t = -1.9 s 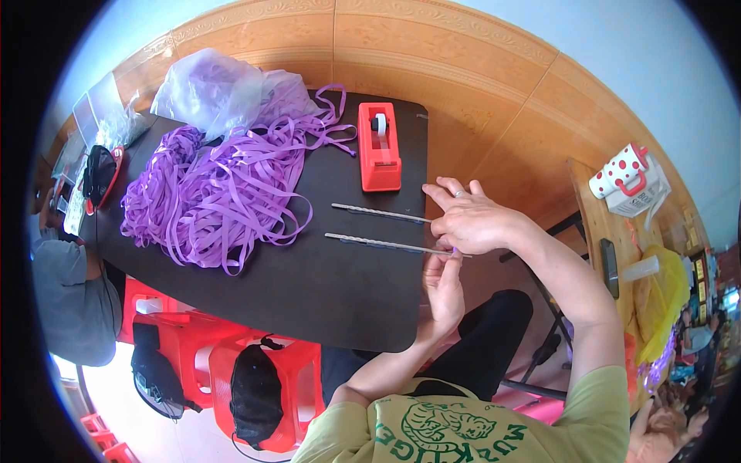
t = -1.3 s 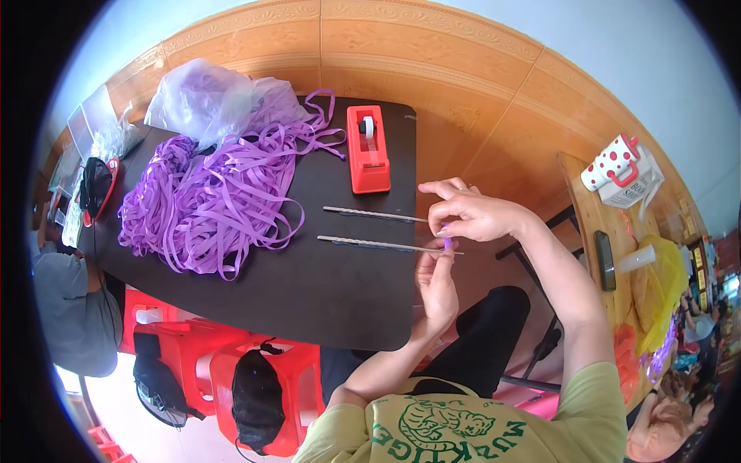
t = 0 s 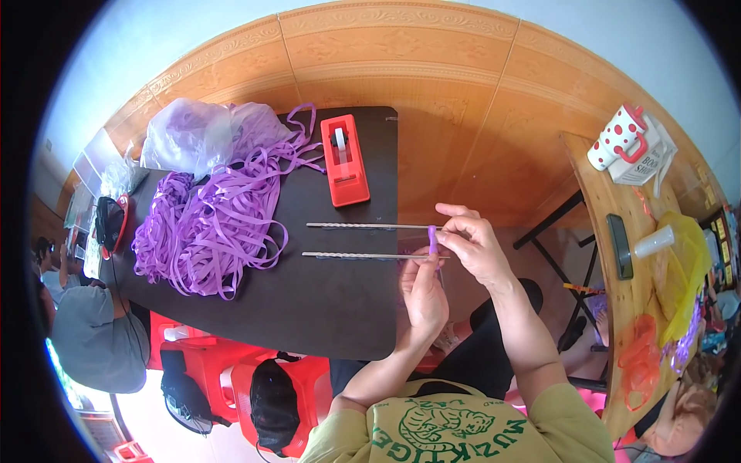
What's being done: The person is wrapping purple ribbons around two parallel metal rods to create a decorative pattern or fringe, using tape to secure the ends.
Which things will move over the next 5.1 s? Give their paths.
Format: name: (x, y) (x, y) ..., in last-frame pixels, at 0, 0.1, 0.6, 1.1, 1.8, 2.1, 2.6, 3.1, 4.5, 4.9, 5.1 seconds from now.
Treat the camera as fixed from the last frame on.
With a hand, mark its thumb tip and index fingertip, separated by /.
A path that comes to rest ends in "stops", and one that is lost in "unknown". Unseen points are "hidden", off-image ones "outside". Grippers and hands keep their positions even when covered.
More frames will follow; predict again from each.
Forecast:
purple ribbon: hidden hidden hidden hidden hidden (272, 264) (390, 318) (448, 333) (457, 248) (436, 235) (435, 239)
left hand: (430, 257)/(433, 256) (432, 257)/(434, 257) (432, 258)/(436, 260) (449, 290)/(457, 293) (306, 264)/(299, 256) (336, 287)/(335, 272) (428, 365)/(429, 354) (468, 347)/(469, 355) (446, 268)/(450, 259) (434, 252)/(437, 239) (430, 250)/(434, 244)
right hand: (441, 235)/(444, 241) (444, 237)/(444, 243) (443, 240)/(424, 242) (429, 228)/(434, 202) (454, 249)/(454, 247) (460, 250)/(459, 239) (442, 348)/(432, 338) (493, 321)/(488, 282) (468, 223)/(457, 208) (435, 218)/(423, 207) (427, 246)/(420, 238)

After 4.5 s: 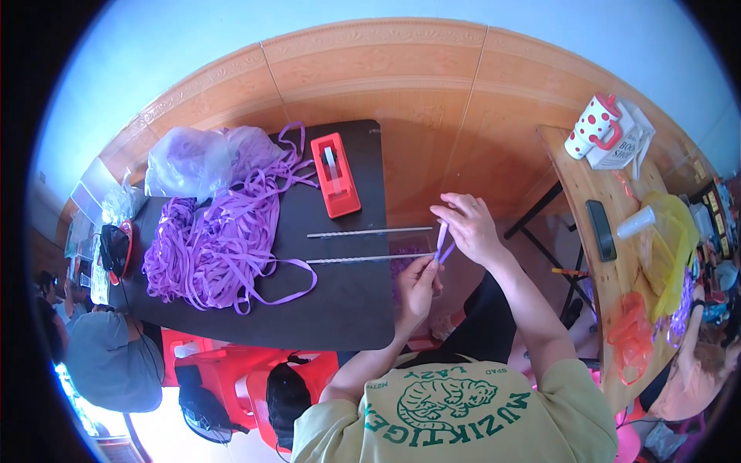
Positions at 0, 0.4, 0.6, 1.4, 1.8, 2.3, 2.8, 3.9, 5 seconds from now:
purple ribbon: (443, 245) (424, 235) (423, 238) (410, 255) (415, 258) (407, 255) (405, 262) (423, 240) (409, 243)
left hand: (435, 264)/(438, 255) (423, 250)/(425, 239) (419, 249)/(423, 243) (417, 245)/(417, 243) (419, 245)/(418, 245) (417, 272)/(414, 266) (408, 292)/(404, 290) (422, 247)/(422, 244) (417, 245)/(417, 239)
right hand: (451, 222)/(439, 210) (422, 219)/(410, 210) (417, 245)/(410, 238) (413, 280)/(408, 283) (420, 278)/(418, 278) (408, 291)/(405, 289) (408, 290)/(407, 289) (411, 300)/(410, 293) (411, 318)/(409, 318)

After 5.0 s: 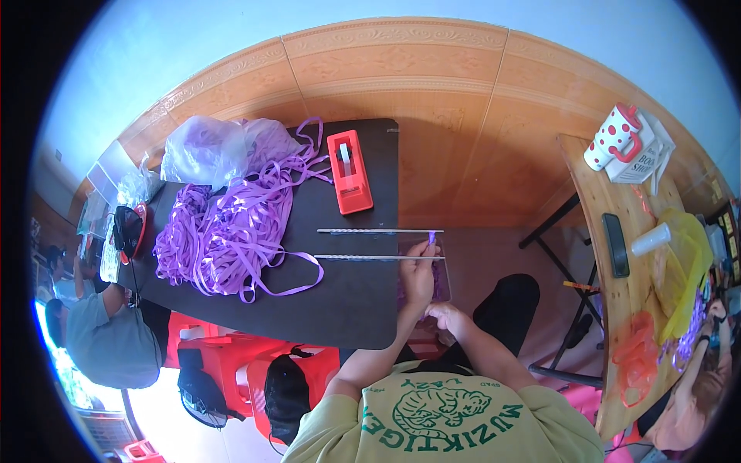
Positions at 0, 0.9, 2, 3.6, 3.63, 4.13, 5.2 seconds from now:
purple ribbon: (432, 242) (446, 254) (448, 259) (447, 250) (447, 249) (446, 250) (447, 257)
left hand: (440, 244)/(440, 238) (446, 270)/(454, 268) (429, 273)/(445, 273) (445, 262)/(449, 267) (445, 264)/(449, 267) (443, 264)/(448, 273) (449, 278)/(453, 274)
right hand: (424, 318)/(422, 318) (479, 279)/(473, 272) (449, 290)/(443, 278) (454, 297)/(450, 285) (454, 297)/(450, 285) (452, 301)/(448, 290) (459, 303)/(454, 293)

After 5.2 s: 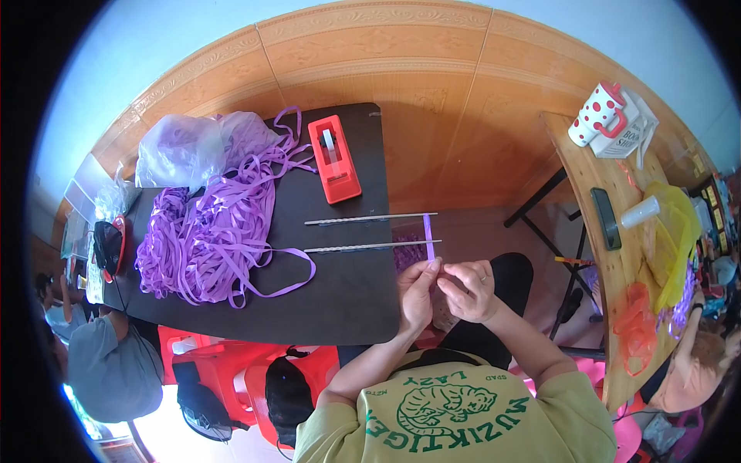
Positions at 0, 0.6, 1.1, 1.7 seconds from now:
purple ribbon: (430, 244) (429, 245) (433, 259) (430, 205)
left hand: (435, 266)/(438, 261) (433, 289)/(440, 289) (427, 276)/(435, 269) (427, 226)/(419, 210)
right hand: (448, 290)/(443, 280) (438, 274)/(429, 263) (436, 291)/(430, 281) (415, 173)/(419, 175)

